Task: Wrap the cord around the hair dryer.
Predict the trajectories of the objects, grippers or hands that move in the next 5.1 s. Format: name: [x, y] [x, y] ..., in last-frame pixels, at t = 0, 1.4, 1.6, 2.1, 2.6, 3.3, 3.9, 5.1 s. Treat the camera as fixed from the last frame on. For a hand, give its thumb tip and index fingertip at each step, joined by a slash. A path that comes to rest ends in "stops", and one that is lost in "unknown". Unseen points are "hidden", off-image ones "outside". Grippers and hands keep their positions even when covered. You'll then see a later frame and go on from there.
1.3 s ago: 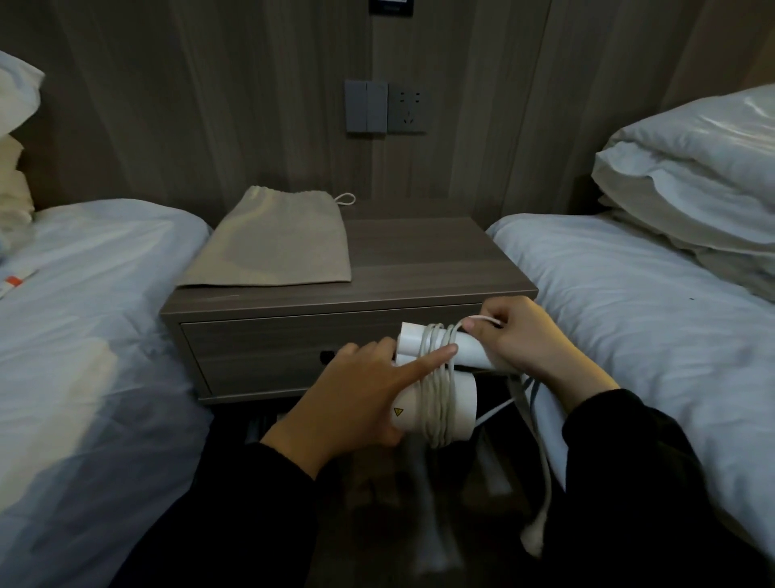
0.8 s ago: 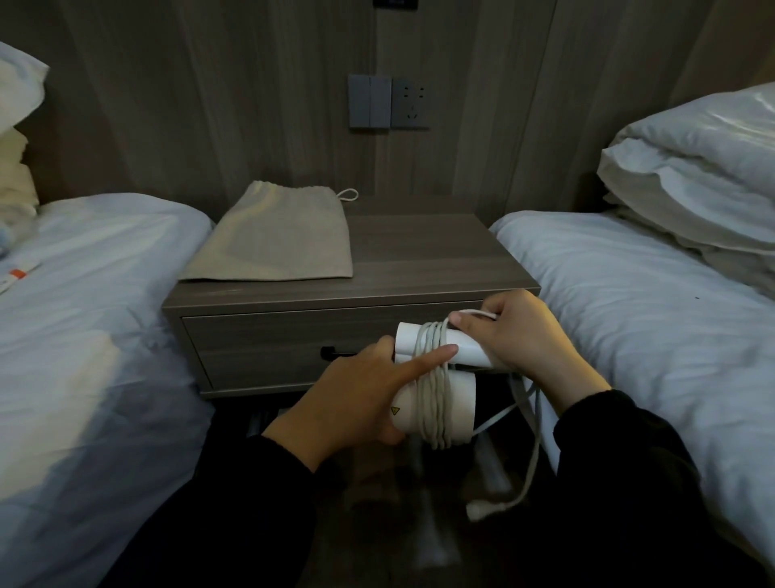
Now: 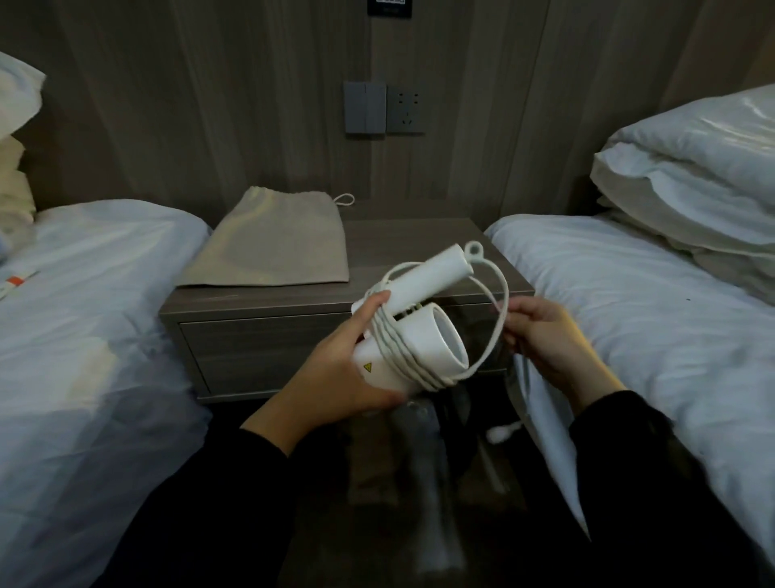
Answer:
white hair dryer with cord: [409, 330] [370, 308] [388, 317] [408, 352] [406, 337] [427, 346] [412, 333] [429, 326]
left hand: [409, 399]/[394, 287] [379, 355]/[351, 262] [392, 368]/[373, 269] [406, 404]/[398, 299] [406, 392]/[390, 288] [423, 401]/[417, 292] [422, 394]/[401, 279] [437, 364]/[373, 270]
right hand: [496, 316]/[490, 314] [476, 333]/[443, 329] [452, 316]/[425, 305] [467, 312]/[445, 304] [452, 287]/[452, 290] [445, 304]/[440, 314] [429, 321]/[410, 309] [442, 328]/[459, 340]

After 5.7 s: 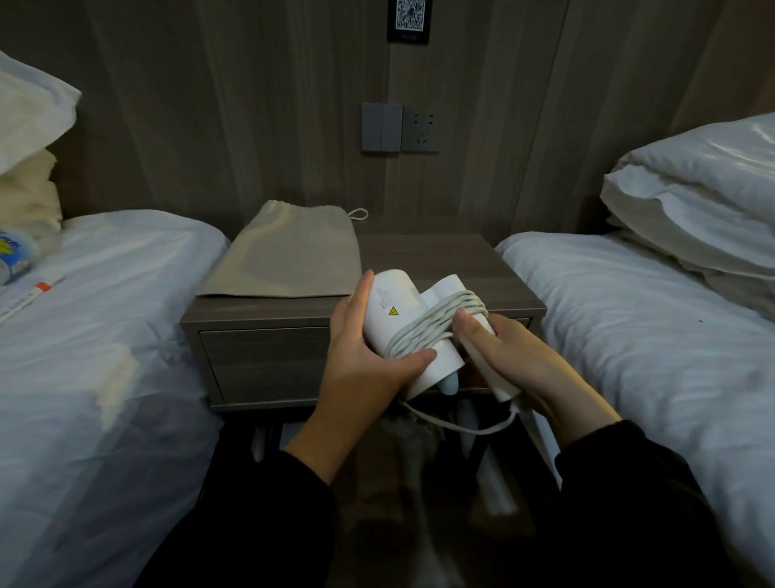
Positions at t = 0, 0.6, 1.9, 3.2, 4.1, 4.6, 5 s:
white hair dryer with cord: [424, 330] [437, 278] [463, 295] [419, 313] [387, 305] [400, 314] [379, 309]
left hand: [433, 355]/[374, 270] [382, 255]/[356, 224] [439, 365]/[425, 369] [424, 325]/[372, 279] [377, 299]/[356, 283] [381, 300]/[384, 300] [364, 291]/[356, 293]
right hand: [447, 304]/[448, 338] [460, 257]/[463, 296] [491, 281]/[481, 320] [445, 300]/[441, 332] [443, 375]/[413, 355] [451, 350]/[436, 341] [447, 334]/[418, 345]

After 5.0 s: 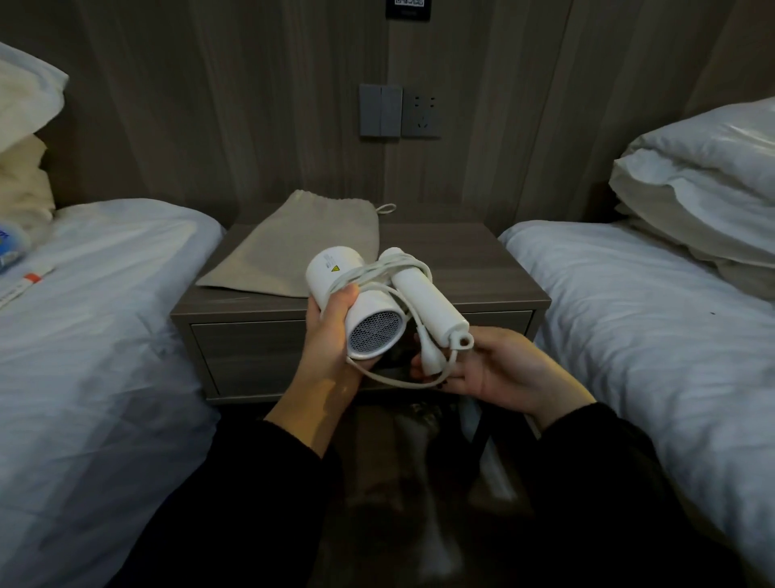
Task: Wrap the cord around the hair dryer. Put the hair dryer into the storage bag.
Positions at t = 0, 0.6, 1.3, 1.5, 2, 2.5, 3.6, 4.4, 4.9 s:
white hair dryer with cord: [375, 301] [391, 300] [449, 266] [471, 255] [491, 241] [482, 243] [379, 279] [410, 286] [415, 271]
beige drawstring storage bag: [300, 245] [300, 245] [310, 243] [343, 248] [327, 257] [331, 244] [280, 233] [315, 236] [353, 230]
left hand: [359, 283]/[352, 285] [386, 295]/[349, 271] [370, 287]/[365, 271] [374, 301]/[372, 298] [401, 286]/[400, 262] [379, 286]/[346, 294] [303, 255]/[319, 251] [358, 260]/[370, 243] [364, 273]/[359, 277]
right hand: [445, 327]/[415, 338] [427, 355]/[428, 348] [468, 307]/[470, 312] [488, 294]/[490, 298] [504, 284]/[505, 287] [496, 286]/[496, 288] [437, 327]/[420, 327] [431, 307]/[428, 316] [434, 294]/[433, 299]

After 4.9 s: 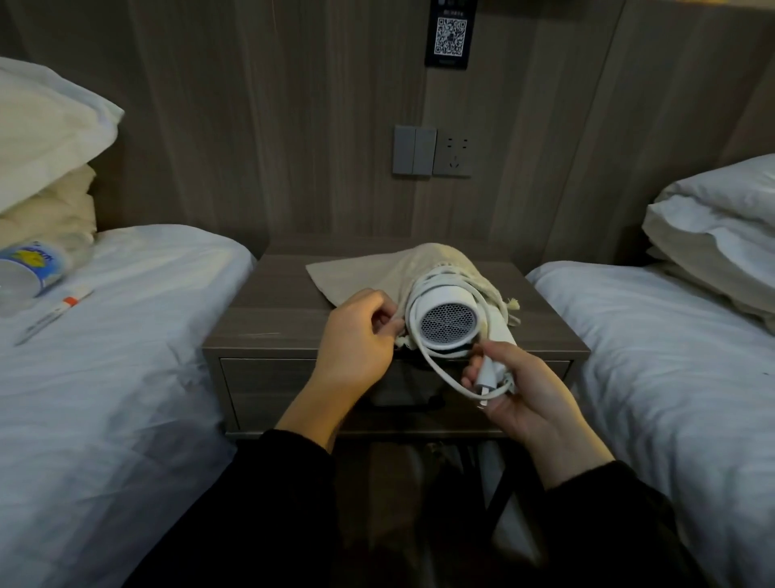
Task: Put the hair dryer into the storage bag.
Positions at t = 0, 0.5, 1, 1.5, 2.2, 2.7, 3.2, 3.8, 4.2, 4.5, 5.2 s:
white hair dryer with cord: [453, 318] [436, 316] [432, 329] [434, 330] [464, 323] [464, 319] [440, 316] [430, 307] [434, 315] [435, 319] [420, 321]
beige drawstring storage bag: [394, 275] [361, 276] [432, 277] [432, 275] [433, 268] [420, 272] [417, 272] [388, 269] [395, 269] [396, 270] [427, 279]
left hand: [400, 317]/[396, 322] [383, 316]/[386, 317] [434, 281]/[423, 281] [431, 287]/[416, 283] [426, 300]/[419, 289] [418, 314]/[419, 313] [382, 307]/[385, 310] [405, 338]/[391, 296] [460, 365]/[443, 283] [456, 346]/[431, 277] [447, 328]/[402, 259]
right hand: [472, 343]/[472, 348] [460, 338]/[460, 344] [459, 346]/[464, 354] [463, 351]/[466, 355] [481, 336]/[483, 340] [479, 332]/[480, 335] [465, 327]/[441, 327] [457, 300]/[457, 337] [459, 338]/[465, 360] [461, 327]/[460, 311] [482, 339]/[478, 334]

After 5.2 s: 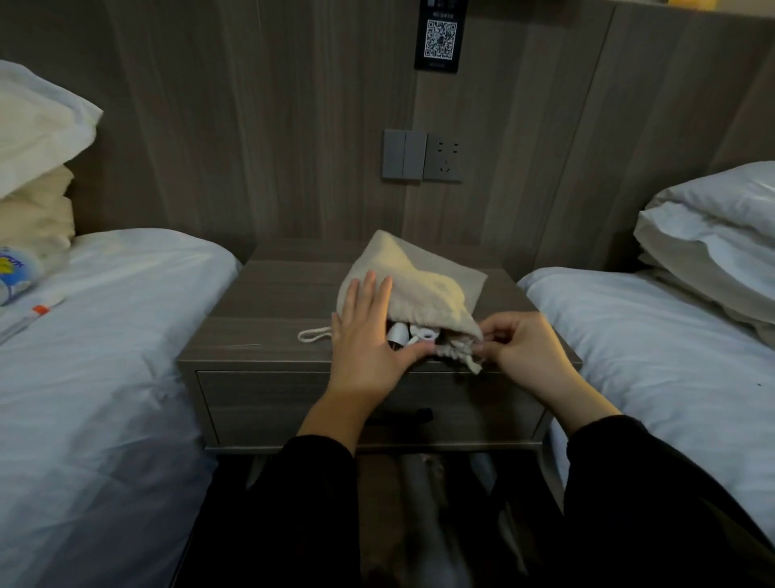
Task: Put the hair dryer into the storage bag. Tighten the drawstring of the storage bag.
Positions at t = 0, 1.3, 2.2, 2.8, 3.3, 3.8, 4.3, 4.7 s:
beige drawstring storage bag: [414, 289] [392, 282] [425, 240] [438, 209] [430, 216] [432, 218] [427, 219] [435, 219]
left hand: [434, 340]/[388, 267] [337, 331]/[347, 314] [349, 170]/[366, 188] [344, 83]/[352, 79] [405, 112]/[409, 91] [389, 118]/[376, 133] [381, 120]/[374, 133] [386, 125]/[372, 138]
right hand: [470, 351]/[466, 346] [406, 333]/[426, 294] [490, 192]/[491, 226] [557, 86]/[556, 110] [540, 81]/[534, 104] [587, 57]/[560, 85] [550, 90]/[545, 106] [568, 54]/[564, 54]

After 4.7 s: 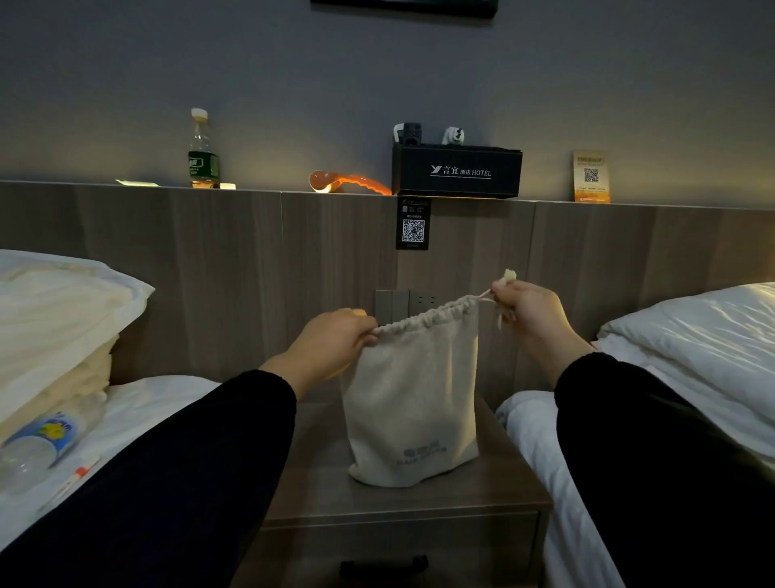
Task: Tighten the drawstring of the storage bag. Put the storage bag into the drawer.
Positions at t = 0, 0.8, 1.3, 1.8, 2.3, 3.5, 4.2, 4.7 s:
beige drawstring storage bag: [413, 398] [409, 397] [407, 405] [420, 415] [427, 427] [423, 416] [412, 450] [427, 443]
left hand: [375, 331]/[365, 337] [297, 291]/[309, 294] [311, 283]/[333, 276] [351, 302]/[346, 290] [411, 343]/[403, 346] [404, 361]/[399, 329] [405, 386]/[403, 403] [399, 402]/[406, 407]
right hand: [490, 287]/[487, 290] [567, 290]/[558, 290] [522, 322]/[518, 320] [419, 349]/[426, 347] [449, 364]/[453, 338] [466, 330]/[467, 342] [434, 495]/[412, 397] [452, 416]/[454, 433]

